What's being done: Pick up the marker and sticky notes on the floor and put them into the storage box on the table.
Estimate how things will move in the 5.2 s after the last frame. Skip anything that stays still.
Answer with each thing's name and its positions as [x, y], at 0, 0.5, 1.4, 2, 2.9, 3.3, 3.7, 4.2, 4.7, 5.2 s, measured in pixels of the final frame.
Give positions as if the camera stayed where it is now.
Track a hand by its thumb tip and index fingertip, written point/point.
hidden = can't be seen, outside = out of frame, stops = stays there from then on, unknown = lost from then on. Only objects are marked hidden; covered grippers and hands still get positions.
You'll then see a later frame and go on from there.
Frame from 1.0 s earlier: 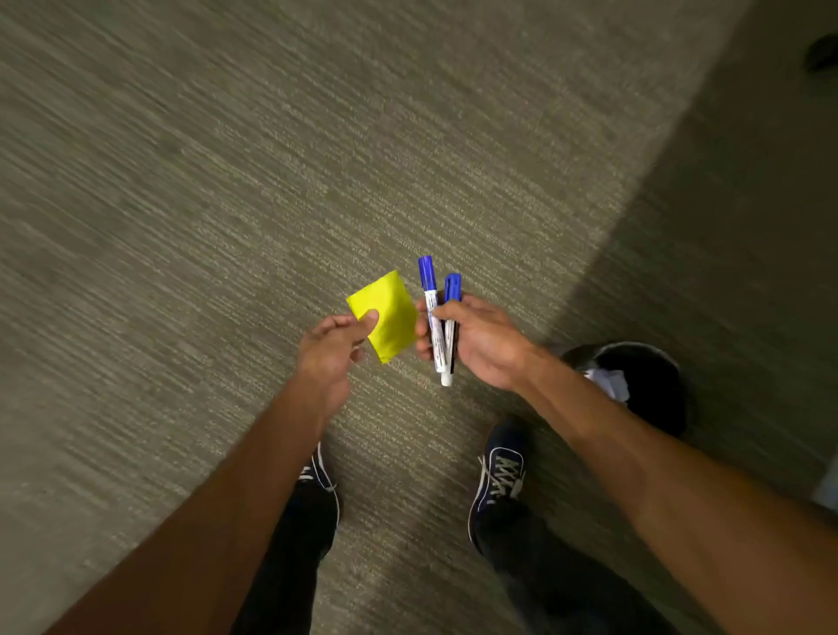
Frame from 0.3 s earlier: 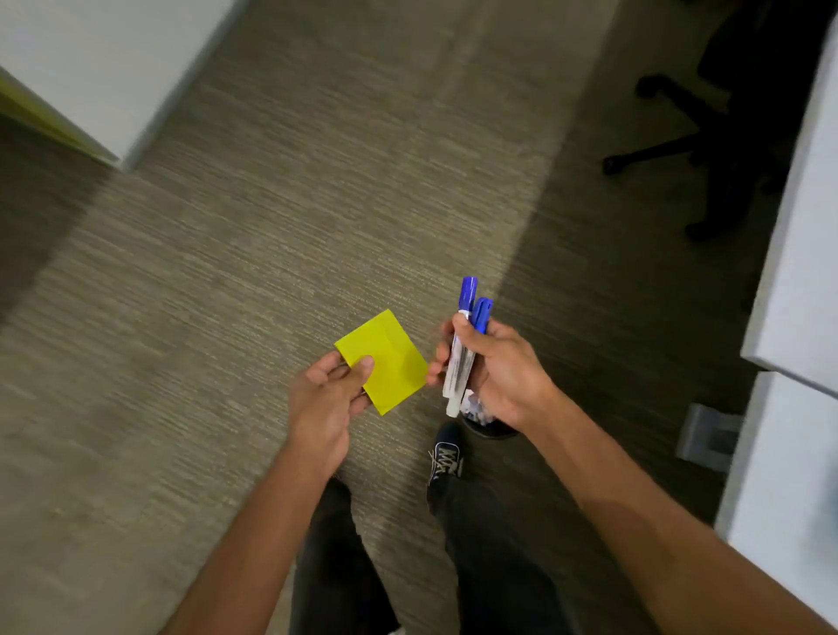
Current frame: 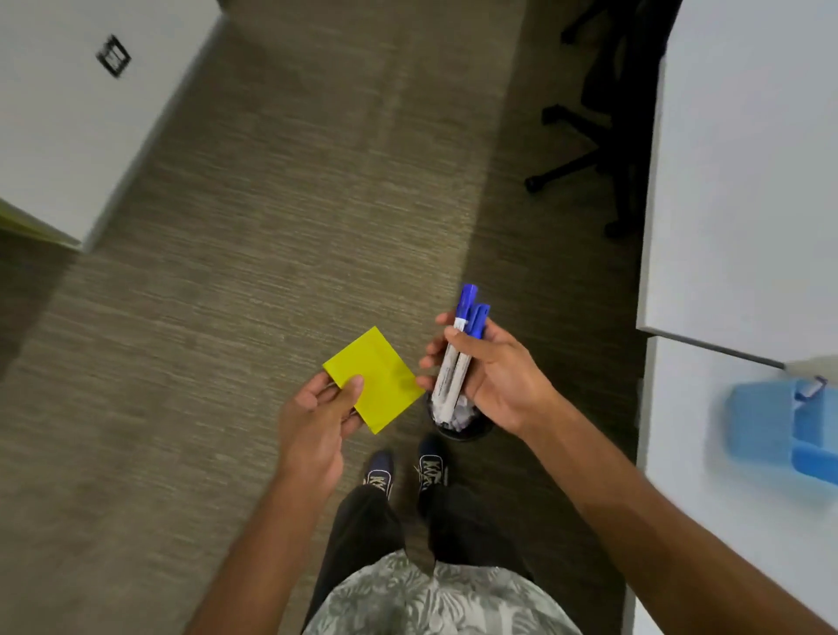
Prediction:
two blue-capped markers: [460, 354] [589, 464] outside outside outside outside outside stops
yellow sticky note pad: [375, 380] [420, 381] [751, 483] [830, 489] [828, 416] [834, 400] [837, 399] outside outside outside
left hand: [359, 381]/[359, 364] [404, 377]/[410, 353] [738, 473]/[750, 455] [818, 474]/[833, 461] [824, 403]/[820, 393] [829, 390]/[834, 387] [835, 387]/[832, 382] outside outside outside
right hand: [443, 338]/[434, 321] [530, 415]/[530, 379] outside outside [815, 409]/[828, 419] [814, 402]/[831, 411] [809, 404]/outside outside outside outside

